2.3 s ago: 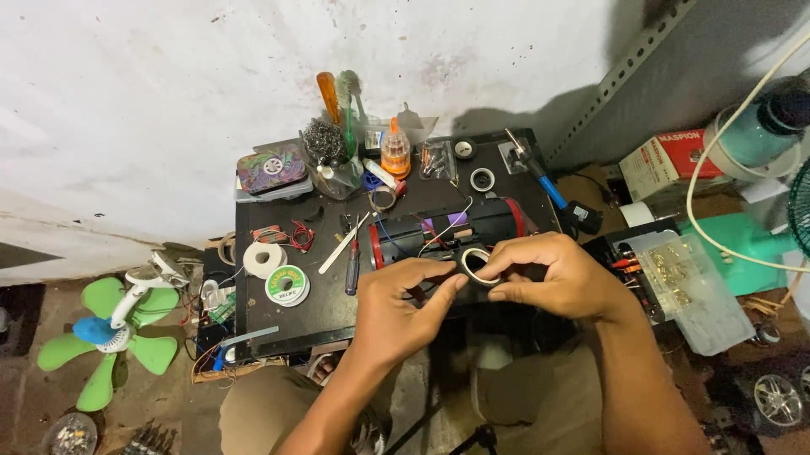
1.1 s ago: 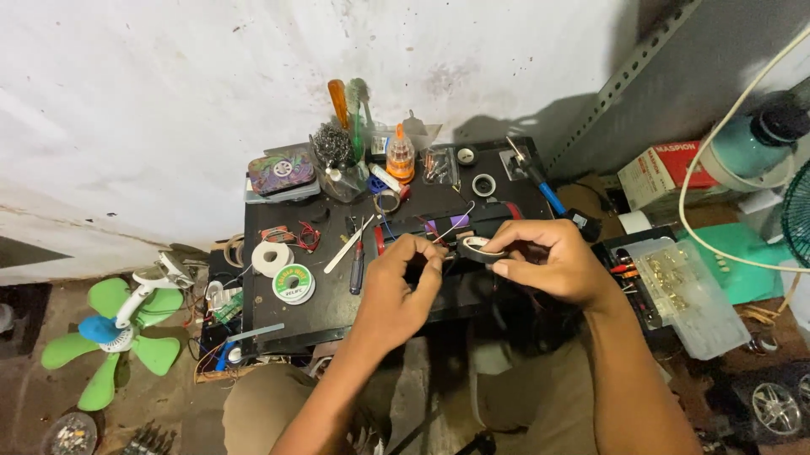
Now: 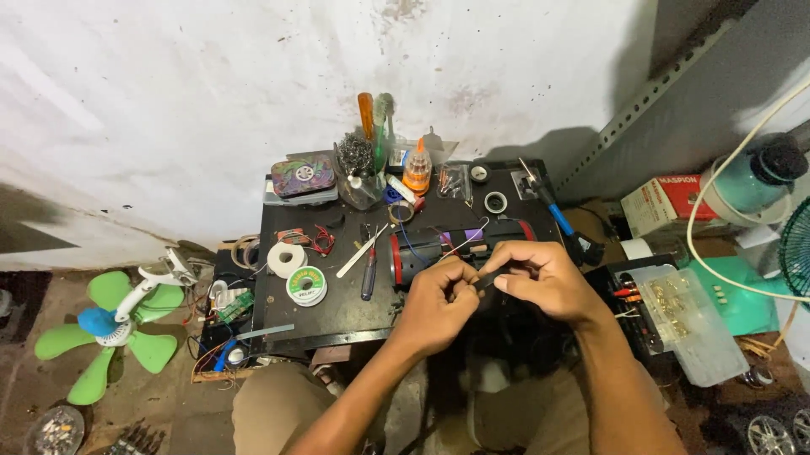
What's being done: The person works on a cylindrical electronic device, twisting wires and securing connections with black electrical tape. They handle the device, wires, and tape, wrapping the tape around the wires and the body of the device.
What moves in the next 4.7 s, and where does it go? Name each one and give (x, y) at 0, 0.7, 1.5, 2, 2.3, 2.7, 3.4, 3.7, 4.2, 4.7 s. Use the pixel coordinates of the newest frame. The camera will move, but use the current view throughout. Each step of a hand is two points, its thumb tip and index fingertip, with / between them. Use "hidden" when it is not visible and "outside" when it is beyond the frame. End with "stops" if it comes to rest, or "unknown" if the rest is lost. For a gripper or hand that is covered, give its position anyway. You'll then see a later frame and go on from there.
black electrical tape roll: (496, 274) (510, 272) (502, 283) (520, 282) (518, 283) (515, 274) (503, 280) (504, 279) (510, 272) (502, 276)
left hand: (472, 287)/(484, 295) (492, 288)/(499, 294) (477, 294)/(491, 300) (502, 293)/(508, 303) (498, 292)/(512, 292) (483, 284)/(485, 265) (470, 286)/(463, 283) (466, 286)/(457, 280) (484, 278)/(473, 272) (471, 277)/(476, 276)
right hand: (499, 284)/(485, 278) (513, 274)/(497, 267) (502, 286)/(487, 281) (517, 290)/(502, 286) (522, 289)/(508, 282) (506, 280)/(496, 276) (495, 278)/(485, 272) (503, 282)/(492, 275) (509, 278)/(499, 268) (494, 276)/(484, 270)

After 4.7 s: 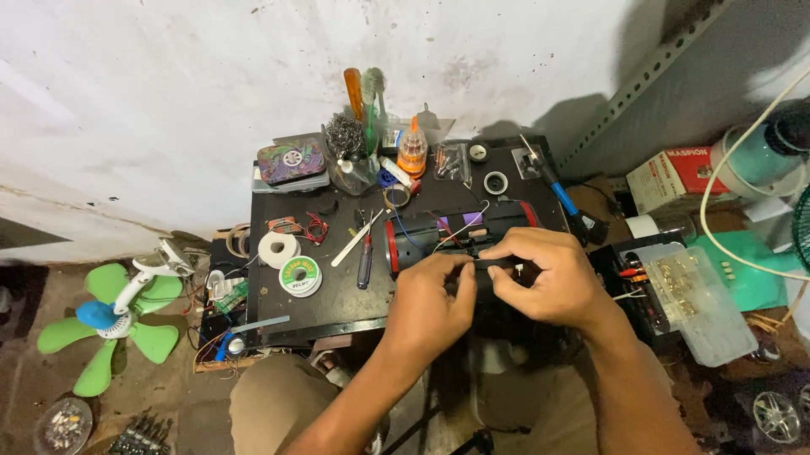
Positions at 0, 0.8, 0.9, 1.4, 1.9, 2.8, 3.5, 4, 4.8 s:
black electrical tape roll: (500, 263) (495, 271) (493, 272) (534, 250) (498, 274) (482, 265) (509, 254) (512, 249) (506, 237)
left hand: (467, 265)/(473, 263) (464, 276)/(473, 286) (462, 277)/(473, 288) (441, 251)/(455, 254) (476, 260)/(477, 253) (445, 247)/(450, 258) (450, 249)/(445, 213) (409, 233)/(391, 228) (440, 229)/(439, 228)
right hand: (491, 264)/(481, 258) (504, 272)/(493, 264) (503, 265)/(491, 259) (556, 232)/(527, 225) (502, 250)/(479, 250) (463, 267)/(461, 257) (496, 251)/(487, 244) (516, 229)/(514, 221) (511, 215)/(510, 210)

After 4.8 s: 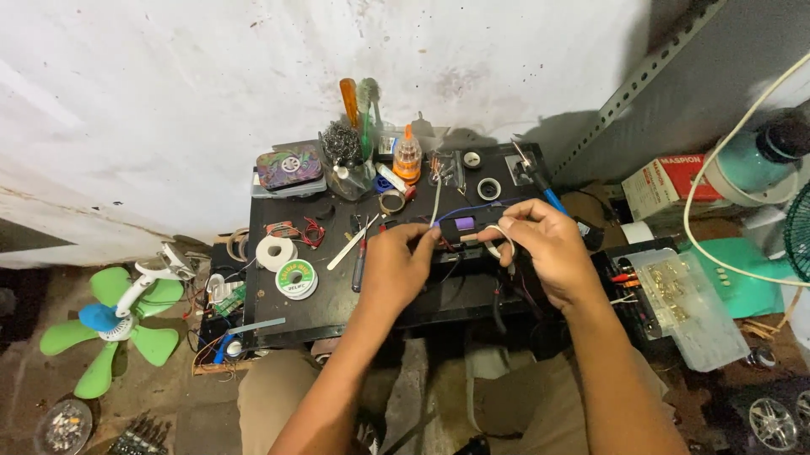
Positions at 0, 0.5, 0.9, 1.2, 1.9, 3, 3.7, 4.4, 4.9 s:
black electrical tape roll: (499, 241) (495, 242) (494, 239) (491, 239) (497, 203) (490, 203) (482, 196) (477, 200) (513, 168)
left hand: (435, 233)/(434, 233) (421, 214)/(429, 214) (421, 206)/(429, 200) (421, 201)/(427, 192) (427, 186)/(438, 182) (453, 200)/(448, 183) (454, 208)/(449, 197) (449, 202)/(449, 208) (463, 205)/(462, 184)
right hand: (503, 220)/(503, 215) (498, 222)/(498, 216) (493, 228)/(488, 218) (491, 229)/(487, 221) (477, 198)/(469, 193) (471, 202)/(458, 194) (464, 218)/(466, 189) (471, 210)/(465, 200) (493, 186)/(507, 173)

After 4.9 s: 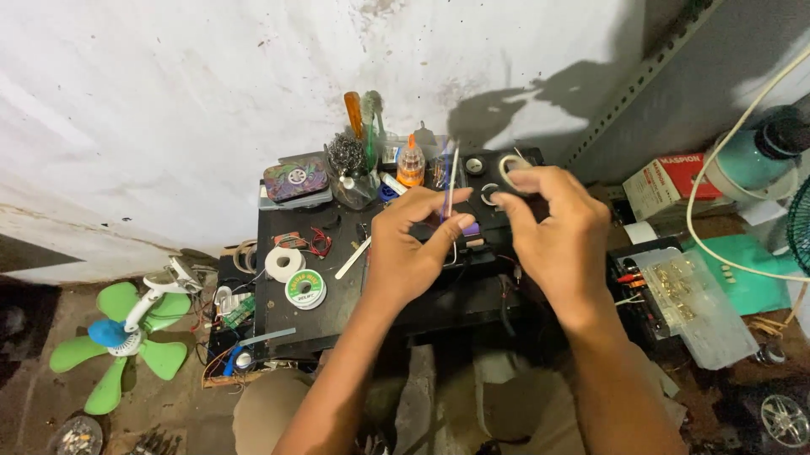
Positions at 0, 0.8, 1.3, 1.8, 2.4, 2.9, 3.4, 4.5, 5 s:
black electrical tape roll: (516, 176) (578, 141) (475, 190) (417, 192) (369, 169) (322, 161) (229, 188) (178, 202) (208, 191)
black and red cylindrical speaker with wires: (461, 243) (461, 243) (461, 243) (461, 243) (461, 243) (461, 243) (461, 243) (459, 243) (446, 232)
left hand: (469, 214)/(467, 192) (425, 220)/(421, 219) (385, 206)/(402, 202) (411, 202)/(409, 201) (356, 180)/(363, 177) (305, 176)/(315, 173) (212, 210)/(216, 212) (155, 215)/(169, 225) (187, 206)/(186, 224)
right hand: (497, 194)/(511, 181) (583, 176)/(577, 145) (486, 212)/(483, 191) (509, 197)/(494, 192) (556, 228)/(552, 225) (540, 240)/(539, 227) (537, 217)/(530, 211) (523, 270)/(503, 212) (517, 260)/(506, 201)

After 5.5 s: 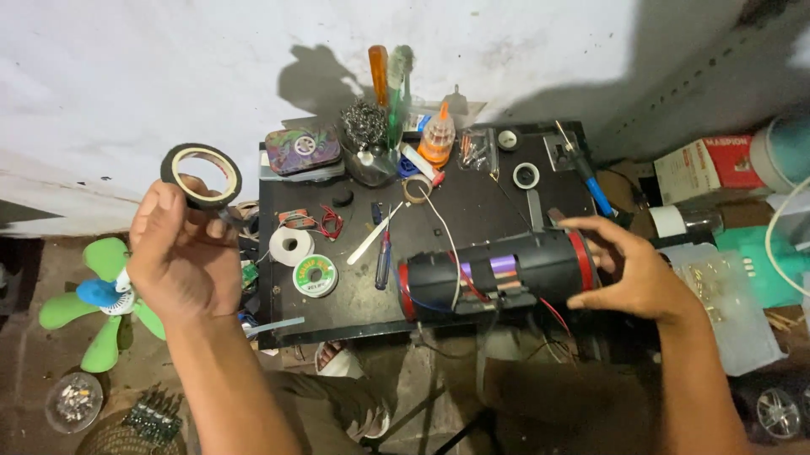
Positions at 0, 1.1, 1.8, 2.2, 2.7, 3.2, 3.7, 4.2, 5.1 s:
black electrical tape roll: (201, 176) (253, 161) (366, 173) (369, 174) (375, 177) (403, 183) (405, 184) (406, 187) (422, 194)
black and red cylindrical speaker with wires: (497, 276) (477, 239) (475, 232) (484, 240) stops
small metal cutter blade: (557, 217) hidden hidden (559, 225) hidden hidden hidden hidden (559, 194)
left hand: (178, 196)/(188, 199) (233, 180)/(238, 185) (365, 180)/(364, 181) (369, 183)/(368, 183) (377, 183)/(370, 188) (399, 191)/(399, 194) (402, 189)/(403, 191) (400, 191)/(401, 190) (420, 191)/(423, 200)
right hand: (570, 309)/(560, 227) (535, 263)/(529, 196) (539, 256)/(530, 192) (556, 212)/(558, 203) (551, 211)/(546, 215) (551, 209)/(544, 214) (546, 207)/(541, 213) (552, 204)/(547, 212) (572, 203)/(563, 209)

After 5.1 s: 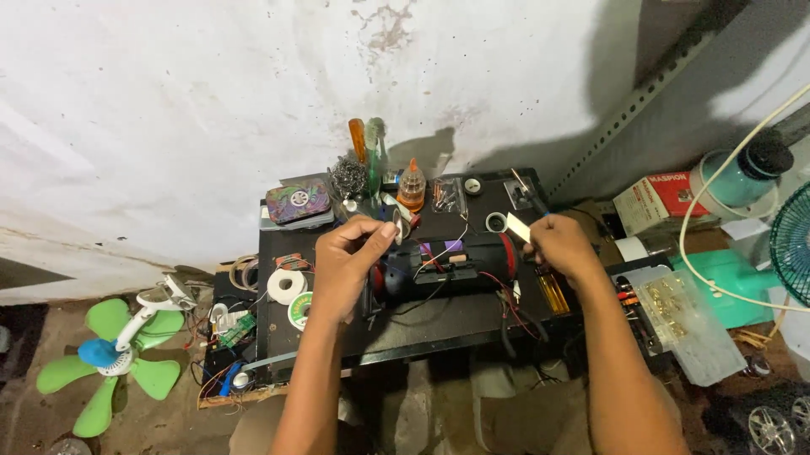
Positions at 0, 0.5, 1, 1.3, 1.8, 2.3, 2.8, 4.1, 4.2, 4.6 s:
black electrical tape roll: (394, 226) (435, 266) (450, 268) (459, 262) (480, 246) (459, 240) (465, 237) (457, 247) (457, 249) (436, 265)
small metal cutter blade: (519, 227) (482, 253) (514, 241) (515, 240) (506, 232) (496, 223) hidden hidden hidden hidden
short strip of black tape: hidden hidden hidden hidden hidden hidden (477, 258) (470, 259) (469, 261) (507, 234)
left hand: (391, 223)/(396, 231) (456, 266)/(458, 269) (447, 252)/(454, 273) (464, 255)/(468, 274) (479, 269)/(481, 274) (460, 258)/(463, 265) (467, 259)/(464, 266) (467, 271)/(453, 292) (463, 273)/(453, 294) (438, 282)/(423, 302)
right hand: (531, 234)/(526, 241) (458, 261)/(456, 248) (494, 233)/(491, 225) (496, 231)/(493, 233) (489, 233)/(496, 242) (502, 233)/(492, 230) (493, 260)/(485, 267) (485, 254)/(484, 273) (485, 255)/(485, 275) (527, 233)/(519, 249)

